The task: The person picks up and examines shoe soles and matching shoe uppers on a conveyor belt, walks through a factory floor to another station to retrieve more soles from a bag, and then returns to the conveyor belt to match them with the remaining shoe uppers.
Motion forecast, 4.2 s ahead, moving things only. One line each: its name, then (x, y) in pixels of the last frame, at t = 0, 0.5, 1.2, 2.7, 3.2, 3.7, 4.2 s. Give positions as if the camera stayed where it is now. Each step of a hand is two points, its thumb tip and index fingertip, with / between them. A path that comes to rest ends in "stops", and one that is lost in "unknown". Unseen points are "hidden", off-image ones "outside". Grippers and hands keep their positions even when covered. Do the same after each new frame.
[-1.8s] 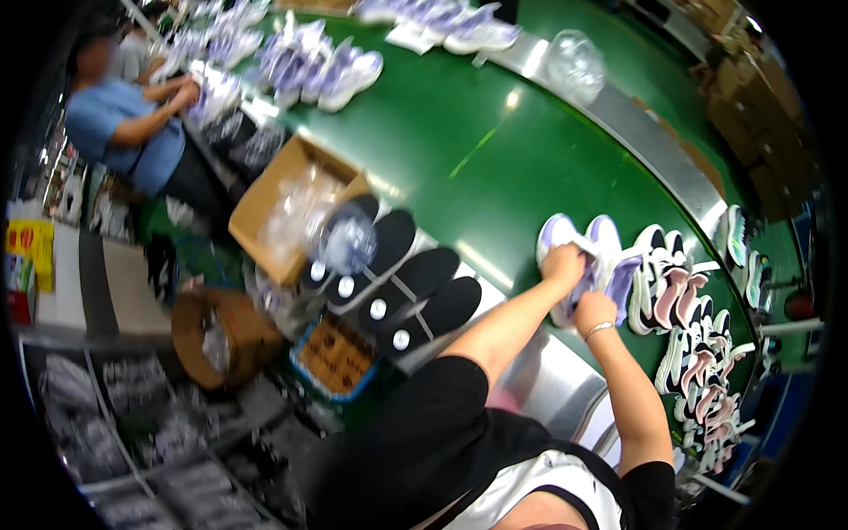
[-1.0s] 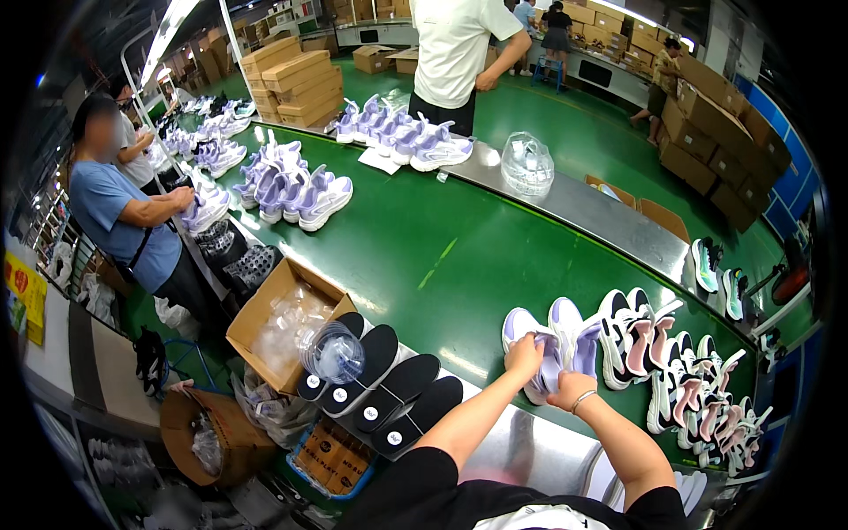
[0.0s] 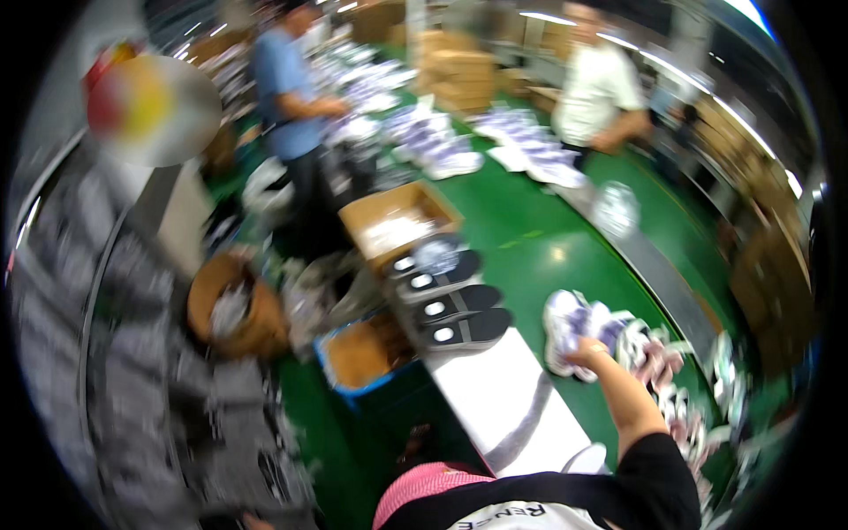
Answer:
white and lavender sneaker: (563, 331) (569, 333) (566, 327) (560, 318) (556, 300) stops
white and lavender sneaker: (603, 331) (602, 341) (600, 338) (600, 338) (598, 339) (596, 359) (593, 356)
pale lavender insole: hidden hidden hidden (632, 479) (593, 529) (624, 356) hidden
left hand: (265, 482)/(260, 481) (435, 387)/(429, 397) (577, 318)/(572, 320) (556, 303)/(563, 286) (612, 333)/(612, 317) (605, 342)/(601, 341) (607, 346)/(605, 342)
right hand: (567, 356)/(580, 348) (569, 370)/(585, 367) (566, 357)/(565, 358) (567, 379)/(575, 365) outside (602, 379)/(598, 391) (589, 382)/(595, 381)

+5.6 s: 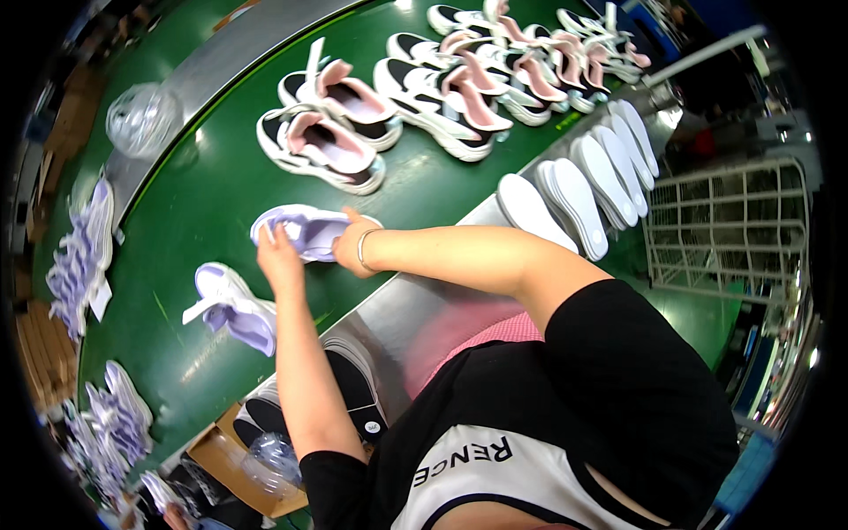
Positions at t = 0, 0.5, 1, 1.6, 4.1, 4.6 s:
white and lavender sneaker: (313, 233) (275, 255) (275, 255) (275, 255) hidden hidden
stack of pale insoles: (534, 212) (534, 212) (521, 209) (453, 207) hidden hidden
stack of pale insoles: (574, 207) (573, 205) (555, 212) (575, 234) hidden hidden
left hand: (277, 226)/(273, 222) (424, 223)/(406, 211) (519, 215)/(506, 220) (454, 219)/(436, 213) (664, 497)/(663, 499) (632, 383)/(626, 378)
right hand: (361, 267)/(347, 259) (575, 217)/(594, 199) (552, 227)/(557, 206) (581, 251)/(582, 230) (538, 525)/(537, 521) (466, 413)/(465, 413)

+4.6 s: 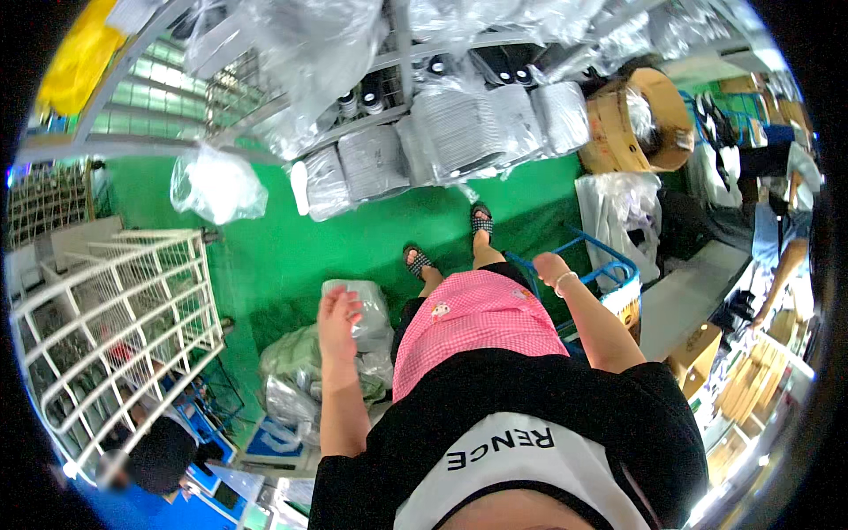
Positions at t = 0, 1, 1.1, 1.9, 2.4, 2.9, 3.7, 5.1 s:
white insole: (301, 188) (296, 192) (292, 190) (272, 83) (121, 33) hidden hidden hidden
left hand: (339, 295)/(339, 287) (307, 212)/(287, 209) (304, 208)/(283, 203) (218, 152)/(212, 128) outside (442, 137)/(431, 94) (402, 296)/(399, 296) (383, 325)/(378, 333)
right hand: (537, 272)/(537, 268) (458, 298)/(467, 291) (451, 288)/(460, 283) (429, 237)/(444, 214) (489, 268)/(498, 262) (537, 254)/(534, 255) (537, 226)/(535, 230) (364, 330)/(359, 331)

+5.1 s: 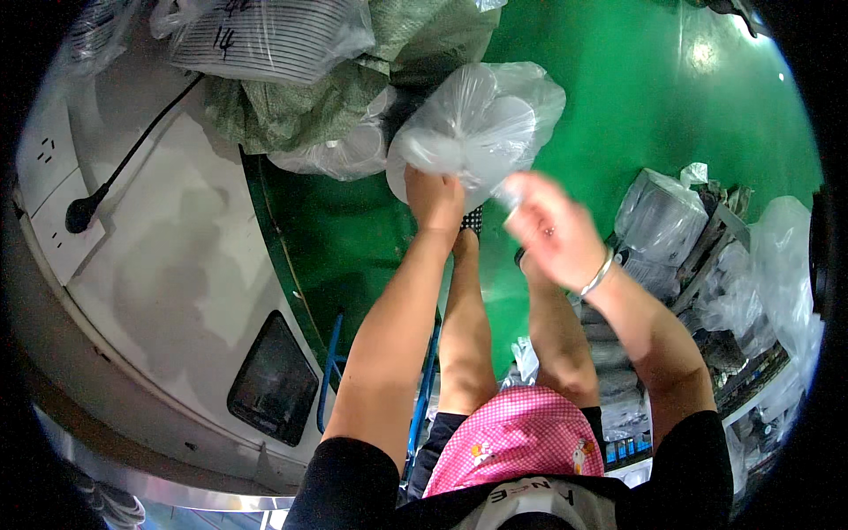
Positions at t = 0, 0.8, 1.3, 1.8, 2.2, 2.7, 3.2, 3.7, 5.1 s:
clear plastic bag of insoles: (477, 130) (476, 130) (479, 144) (472, 143) (490, 142) (492, 145) (497, 147) (531, 152) hidden
stack of black insoles: hidden hidden hidden hidden hidden (448, 140) (448, 148) (437, 398) (198, 448)
stack of black insoles: hidden hidden hidden hidden hidden (485, 155) (485, 161) (560, 247) (182, 330)
left hand: (452, 170)/(436, 142) (449, 223)/(445, 201) (436, 150)/(411, 116) (440, 146)/(400, 120) (452, 152)/(423, 126) (452, 158)/(431, 121) (454, 179)/(434, 135) (440, 421)/(438, 436) (209, 480)/(197, 456)
right hand: (518, 215)/(519, 191) (485, 169)/(471, 150) (500, 187)/(504, 179) (492, 155)/(481, 153) (483, 159)/(500, 150) (472, 175)/(498, 159) (489, 186)/(501, 161) (647, 275)/(608, 251) (153, 465)/(122, 450)

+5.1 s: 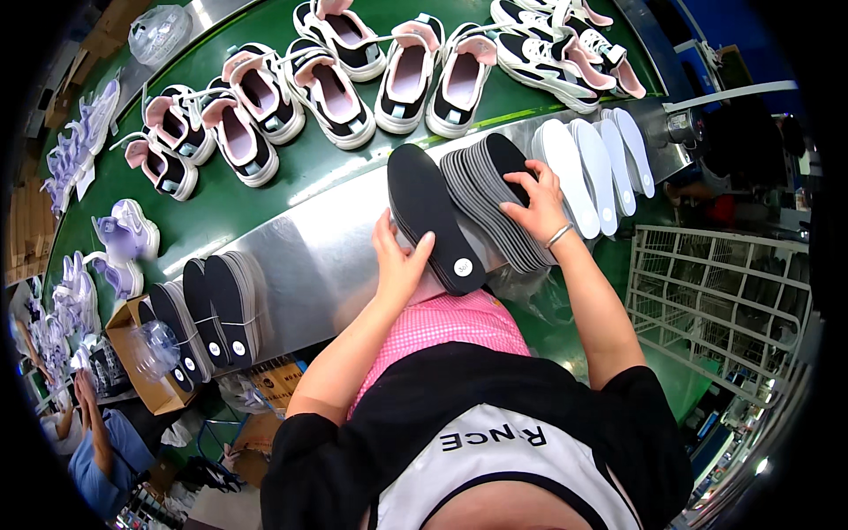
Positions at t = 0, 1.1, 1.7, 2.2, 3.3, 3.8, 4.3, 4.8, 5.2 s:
stack of black insoles: (433, 219) (438, 212) (486, 182) stops
stack of black insoles: (501, 201) (503, 209) (540, 190) stops
black, white and pink sneaker: (162, 166) (162, 166) (162, 166) (164, 176) (163, 202) (164, 193) (211, 161) (251, 126) (239, 130)
black, white and pink sneaker: (182, 126) (182, 126) (182, 126) (190, 146) (197, 180) (199, 172) (259, 144) (305, 112) (287, 124)
black, white and pink sneaker: (241, 139) (241, 139) (241, 139) (241, 139) (241, 139) (241, 139) (312, 112) (368, 73) (368, 73)
black, white and pink sneaker: (265, 95) (265, 95) (265, 95) (265, 95) (265, 95) (265, 95) (349, 74) (401, 48) (401, 48)
black, white and pink sneaker: (329, 95) (329, 95) (329, 95) (329, 95) outside stops
black, white and pink sneaker: (341, 37) (341, 37) (341, 37) (341, 37) outside outside stops
black, white and pink sneaker: (408, 76) (408, 76) (408, 76) (433, 47) (440, 39) stops
black, white and pink sneaker: (461, 82) (461, 82) (461, 82) (472, 27) hidden (486, 33) stops
left hand: (431, 243)/(393, 212) (435, 228)/(393, 206) (189, 142)/(169, 131) (192, 201)/(187, 182) (214, 236)/(211, 219) (211, 224)/(208, 208) (272, 194)/(259, 176) (321, 163)/(305, 142) (305, 175)/(297, 151)
right hand: (511, 203)/(520, 170) (511, 211)/(504, 176) (468, 125)/(473, 95) (474, 92)/(473, 74) outside (284, 102)/(263, 95) (360, 142)/(353, 132) (578, 56)/(577, 49) (623, 64)/(618, 61)

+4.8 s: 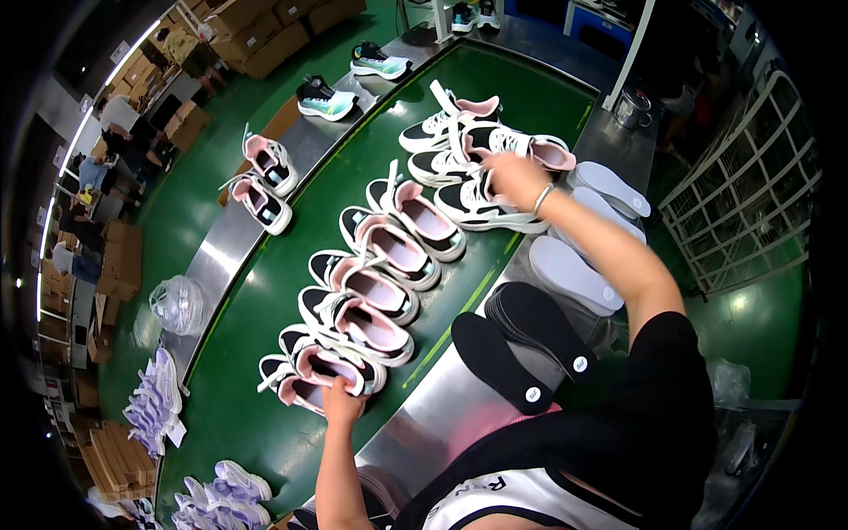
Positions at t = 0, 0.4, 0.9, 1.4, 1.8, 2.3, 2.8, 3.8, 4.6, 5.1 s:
single black insole: hidden hidden hidden (501, 363) (499, 347) (452, 405) (441, 444) (379, 391) (349, 393) (346, 378)
black, white and pink sneaker: (299, 388) (292, 393) (287, 397) (299, 382) (310, 384) (314, 393) (314, 393) (306, 397) (323, 403) (328, 397)
black, white and pink sneaker: (333, 360) (325, 374) (321, 384) (337, 361) (335, 343) stops
black, white and pink sneaker: (519, 150) (507, 140) (464, 141) (480, 138) (480, 138) (480, 138) (480, 138) hidden hidden hidden
left hand: (368, 397)/(347, 388) (361, 410)/(345, 396) (356, 414)/(345, 403) (370, 394)/(355, 379) (359, 392)/(336, 378) (429, 421)/(433, 402) (403, 457)/(403, 439) (306, 404)/(288, 403) (293, 393)/(299, 399) (297, 395)/(301, 398)
right hand: (494, 189)/(489, 180) (538, 123)/(533, 124) (497, 121)/(494, 115) (507, 165)/(502, 151) (500, 378)/(506, 347) (470, 450)/(464, 427) (422, 451)/(410, 444) (388, 426)/(387, 416) (361, 415)/(356, 400) (358, 402)/(360, 398)

